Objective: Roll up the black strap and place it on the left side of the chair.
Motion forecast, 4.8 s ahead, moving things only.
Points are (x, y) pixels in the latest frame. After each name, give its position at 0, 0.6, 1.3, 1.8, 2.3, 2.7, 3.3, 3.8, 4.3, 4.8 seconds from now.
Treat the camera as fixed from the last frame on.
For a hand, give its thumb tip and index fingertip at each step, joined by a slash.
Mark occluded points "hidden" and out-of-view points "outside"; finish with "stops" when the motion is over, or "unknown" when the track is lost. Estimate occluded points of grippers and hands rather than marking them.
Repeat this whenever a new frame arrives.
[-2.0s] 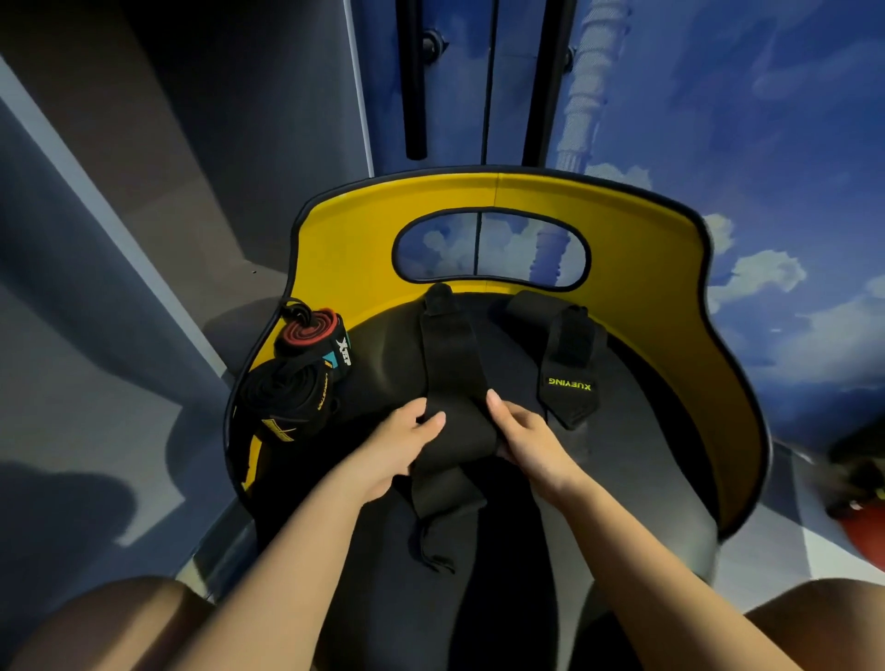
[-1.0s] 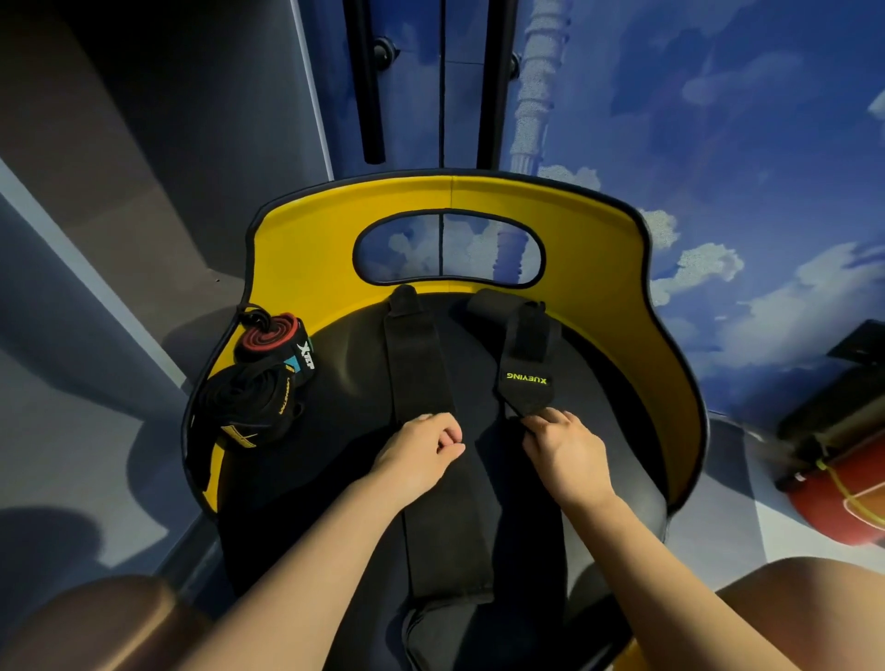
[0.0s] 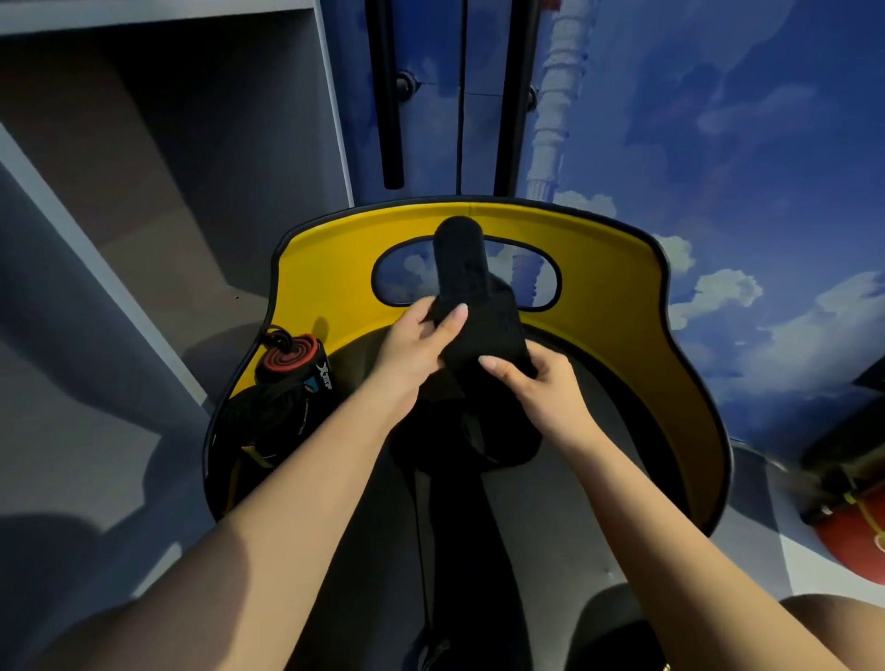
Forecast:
black strap with yellow lettering: (484, 339) (437, 379) (427, 390) (431, 390) (430, 384) (431, 385) (428, 387) (432, 388) (433, 389) (422, 406)
left hand: (465, 308)/(464, 298) (422, 345)/(409, 330) (420, 373)/(402, 352) (415, 366)/(397, 338) (416, 369)/(397, 342) (415, 371)/(397, 342) (416, 377)/(397, 351) (416, 381)/(397, 350) (415, 370)/(395, 340) (390, 383)/(397, 391)
right hand: (480, 357)/(476, 346) (444, 351)/(447, 348) (436, 353)/(448, 344) (440, 332)/(451, 326) (431, 317)/(434, 308) (434, 319)/(431, 303) (430, 326)/(429, 301) (439, 334)/(417, 300) (432, 318)/(437, 300) (404, 397)/(411, 397)

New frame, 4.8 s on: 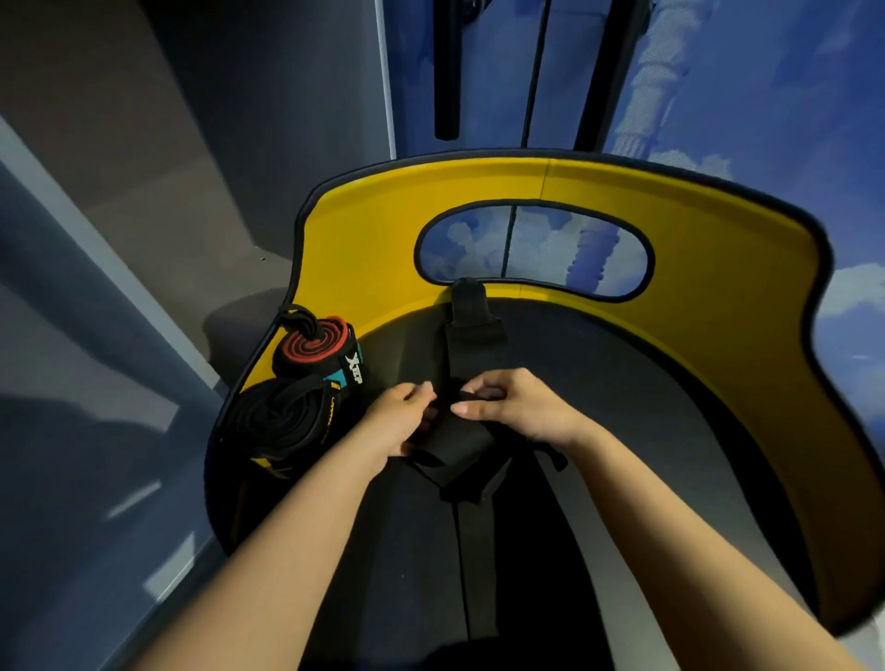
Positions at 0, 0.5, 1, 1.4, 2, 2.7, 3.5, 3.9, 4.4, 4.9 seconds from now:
black wrist strap: (477, 553) (477, 553) (477, 553) (477, 553) (495, 513) (497, 517) (494, 518) (491, 505) (489, 496) (491, 492)
black strap with yellow lettering: (466, 408) (466, 391) (490, 418) (497, 471) (498, 522) (505, 539) (501, 553) (495, 536) (495, 522) (497, 522)
left hand: (432, 383)/(439, 391) (409, 398)/(415, 382) (460, 409)/(474, 387) (482, 489)/(478, 441) outside outside outside outside outside/(506, 657) outside
right hand: (451, 405)/(458, 403) (485, 389)/(491, 381) (524, 365)/(501, 394) (523, 523)/(528, 514) outside/(545, 655) outside outside outside outside outside

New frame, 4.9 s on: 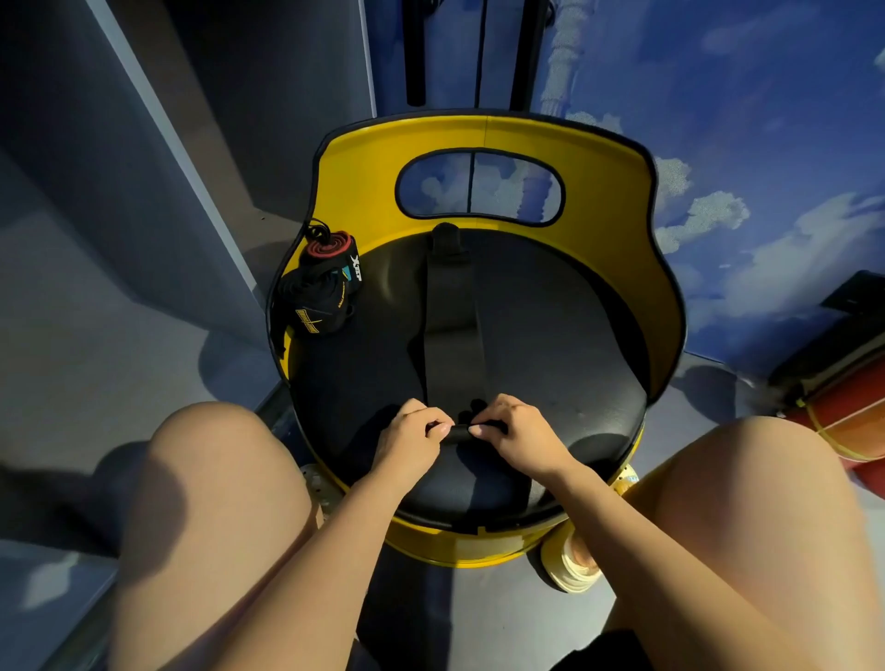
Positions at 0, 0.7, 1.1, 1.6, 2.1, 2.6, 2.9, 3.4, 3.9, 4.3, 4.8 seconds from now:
left hand: (443, 422)/(452, 424) (446, 413)/(448, 408) (449, 426)/(449, 411) (456, 422)/(448, 415) (444, 417)/(446, 413) (452, 423)/(451, 405) (447, 411)/(447, 401) (448, 405)/(449, 404) (458, 411)/(457, 410) (456, 405)/(455, 411) (455, 396)/(445, 410)
right hand: (472, 426)/(469, 421) (473, 416)/(485, 416) (468, 423)/(474, 415) (474, 425)/(471, 418) (469, 435)/(477, 416) (476, 422)/(474, 403) (475, 411)/(476, 395) (469, 423)/(475, 418) (476, 373)/(486, 368) (481, 373)/(498, 361) (474, 436)/(470, 406)

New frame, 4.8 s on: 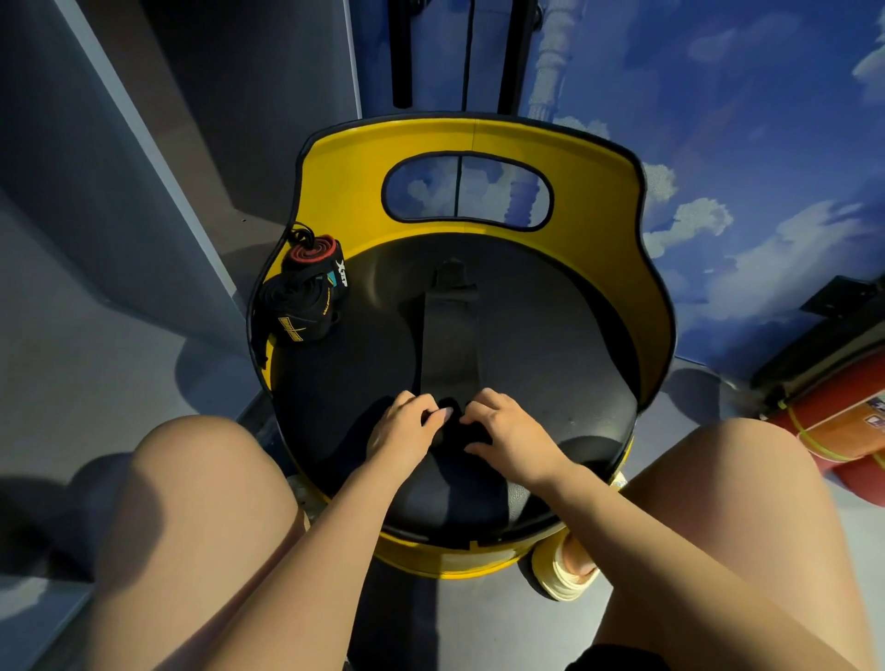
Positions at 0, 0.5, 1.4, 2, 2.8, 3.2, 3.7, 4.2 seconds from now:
black wrist strap: (451, 362) (451, 363) (455, 359) (448, 364) (451, 378) (449, 389) stops
black strap with yellow lettering: (451, 357) (451, 356) (455, 352) (448, 358) (451, 371) (449, 382) stops
left hand: (445, 406)/(435, 421) (443, 426)/(444, 398) (447, 408)/(439, 387) (434, 393)/(432, 398) (426, 392)/(432, 391) (431, 401)/(431, 405) (433, 412)/(434, 397) (431, 391)/(432, 384)
right hand: (465, 448)/(460, 416) (466, 415)/(464, 398) (467, 397)/(470, 386) (473, 390)/(463, 395) (451, 429)/(455, 393) (455, 434)/(453, 406) (452, 410)/(456, 389) (456, 409)/(456, 382)

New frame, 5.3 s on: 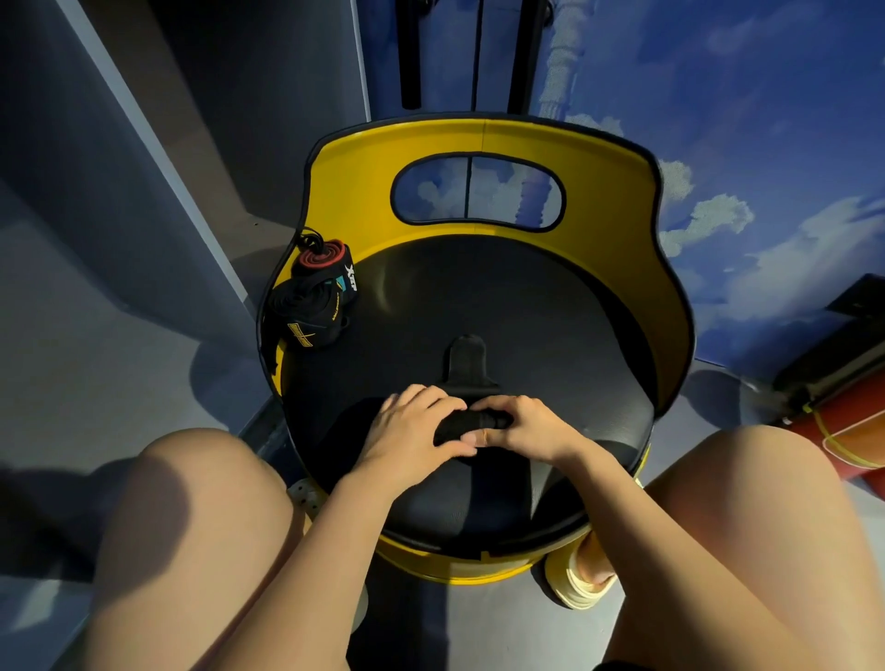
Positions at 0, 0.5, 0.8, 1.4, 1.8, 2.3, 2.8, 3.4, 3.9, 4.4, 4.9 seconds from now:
black wrist strap: (470, 415) (467, 419) (466, 418) (460, 405) (460, 395) (454, 382) (460, 379) (461, 354) (458, 330) (465, 316) (470, 309)
black strap with yellow lettering: (470, 412) (467, 415) (464, 408) (457, 398) (458, 389) (454, 378) (460, 377) (461, 354) (458, 330) (465, 316) (470, 309)
left hand: (475, 437)/(466, 394) (472, 437)/(470, 393) (472, 440)/(470, 398) (470, 424)/(465, 395) (465, 405)/(460, 384) (461, 402)/(452, 373) (457, 369)/(447, 358) (458, 354)/(451, 332) (449, 315)/(441, 309) (451, 340)/(447, 296) (457, 332)/(458, 278)
right hand: (463, 436)/(464, 411) (477, 370)/(494, 394) (475, 364)/(490, 355) (470, 375)/(472, 363) (469, 407)/(463, 393) (472, 370)/(465, 375) (463, 397)/(468, 363) (469, 338)/(472, 333) (463, 346)/(468, 313) (468, 307)/(475, 289) (461, 330)/(471, 293)

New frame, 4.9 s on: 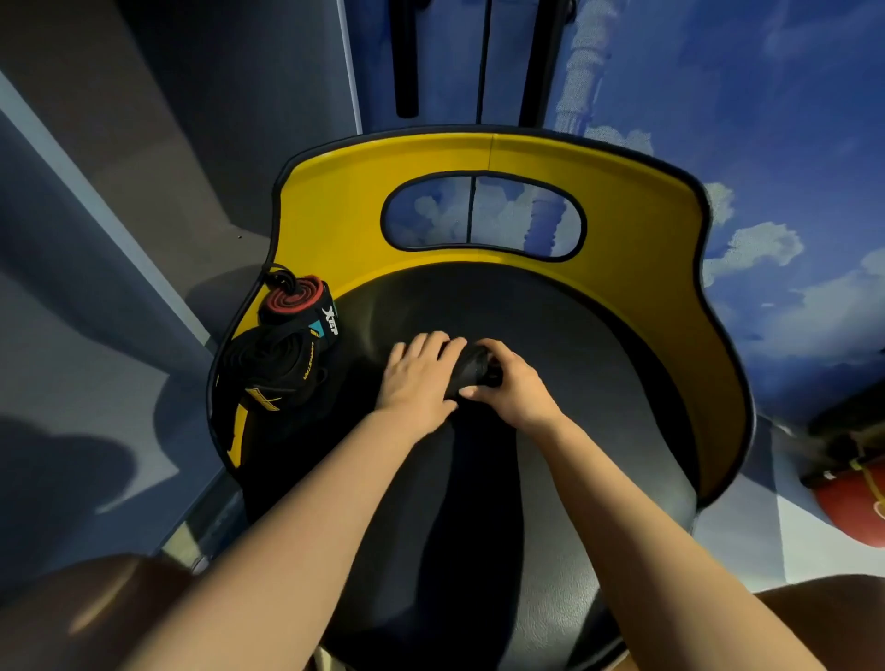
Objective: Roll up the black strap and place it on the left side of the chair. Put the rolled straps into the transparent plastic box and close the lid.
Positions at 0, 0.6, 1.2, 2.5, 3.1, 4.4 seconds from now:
black wrist strap: (472, 368) (393, 349) (339, 335) (308, 344) stops
black strap with yellow lettering: (472, 368) (393, 349) (339, 335) (308, 344) stops
left hand: (456, 391)/(457, 326) (401, 376)/(373, 330) (335, 350)/(325, 299) outside unknown
right hand: (460, 390)/(473, 342) (395, 373)/(399, 342) (350, 352)/(352, 327) outside unknown

